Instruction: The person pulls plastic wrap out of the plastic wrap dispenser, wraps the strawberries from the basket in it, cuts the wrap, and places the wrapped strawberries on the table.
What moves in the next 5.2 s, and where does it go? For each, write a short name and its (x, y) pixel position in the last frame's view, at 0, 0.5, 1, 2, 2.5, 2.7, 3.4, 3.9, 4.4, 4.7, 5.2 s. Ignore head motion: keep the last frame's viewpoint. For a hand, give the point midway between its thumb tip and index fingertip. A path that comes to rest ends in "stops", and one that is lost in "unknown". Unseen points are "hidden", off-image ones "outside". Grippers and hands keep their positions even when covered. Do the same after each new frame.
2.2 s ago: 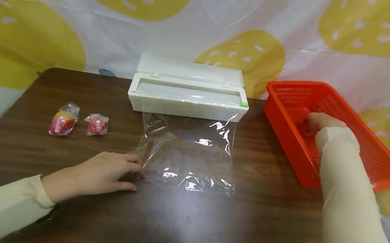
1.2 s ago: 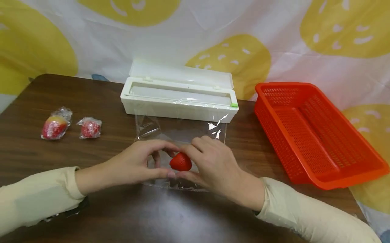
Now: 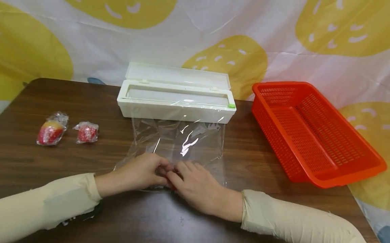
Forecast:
red strawberry: (170, 175) (172, 182) (172, 182) (176, 184) (176, 179) (179, 176) (178, 175) (180, 168) (183, 163) (185, 159) (182, 154)
clear plastic wrap sheet: (177, 153) (176, 152) (176, 152) (177, 151) (178, 149) (179, 147) (181, 142) (183, 139) (182, 137) stops
left hand: (172, 177) (170, 174) (169, 172) (174, 178) (175, 180) (176, 177) (178, 169) (179, 158) (181, 162) (182, 160) (181, 152)
right hand: (170, 176) (174, 180) (170, 178) (177, 181) (177, 176) (177, 173) (181, 173) (183, 165) (184, 162) (185, 158) (182, 159)

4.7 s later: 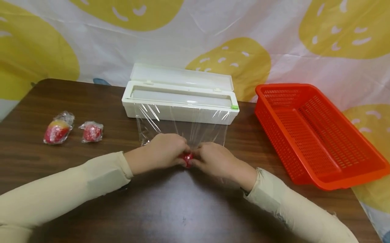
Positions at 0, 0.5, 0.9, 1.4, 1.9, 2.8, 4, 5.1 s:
red strawberry: (188, 159) (185, 154) (186, 151) (186, 149) (186, 148) (183, 139) (188, 131) (189, 129)
clear plastic wrap sheet: (186, 136) (187, 135) (187, 132) (192, 136) (192, 135) (186, 126) (188, 122) (195, 128)
left hand: (184, 160) (184, 152) (184, 149) (183, 150) (184, 151) (182, 141) (184, 132) (183, 129)
right hand: (188, 158) (185, 159) (186, 150) (200, 145) (195, 144) (183, 141) (187, 133) (203, 103)

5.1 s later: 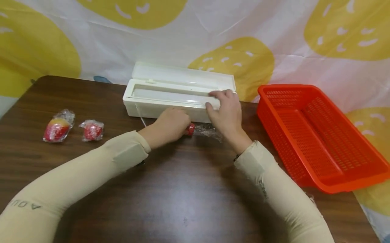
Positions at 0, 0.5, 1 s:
left hand: (185, 129) (188, 130) (216, 111)
right hand: (205, 103) (224, 106) unknown

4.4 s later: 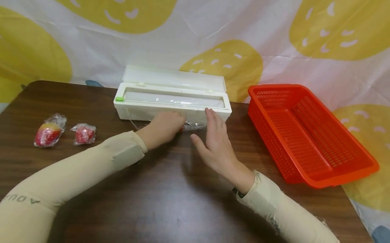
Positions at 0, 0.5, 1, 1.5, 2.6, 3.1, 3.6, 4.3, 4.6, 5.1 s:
red strawberry: (183, 126) (182, 140) (177, 158) (177, 151) (183, 148) (189, 150) (194, 159) (187, 149) (186, 139) (181, 129)
clear plastic wrap sheet: (190, 125) (190, 137) (181, 156) (179, 149) (189, 147) (183, 158) (191, 168) (186, 159) (184, 152) (174, 147)
left hand: (178, 127) (180, 141) (179, 156) (177, 141) (184, 150) (188, 151) (194, 161) (186, 149) (184, 140) (175, 128)
right hand: (197, 122) (182, 152) (178, 160) (179, 151) (198, 145) (197, 119) (193, 120) (193, 111) (187, 123) (175, 145)

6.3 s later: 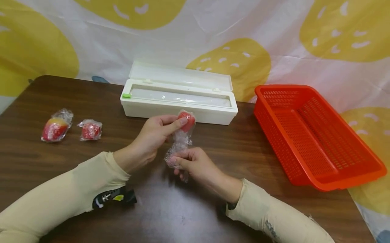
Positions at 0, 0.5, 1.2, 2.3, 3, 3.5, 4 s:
red strawberry: (186, 122) (189, 125) (194, 135) (194, 140) (184, 139) (152, 135) (113, 129)
clear plastic wrap sheet: (182, 140) (183, 140) (195, 131) (195, 132) (184, 135) (154, 135) (114, 129)
left hand: (184, 120) (185, 125) (190, 133) (189, 139) (185, 140) (154, 132) (114, 123)
right hand: (169, 159) (173, 154) (199, 116) (193, 122) (184, 137) (185, 145) (188, 145)

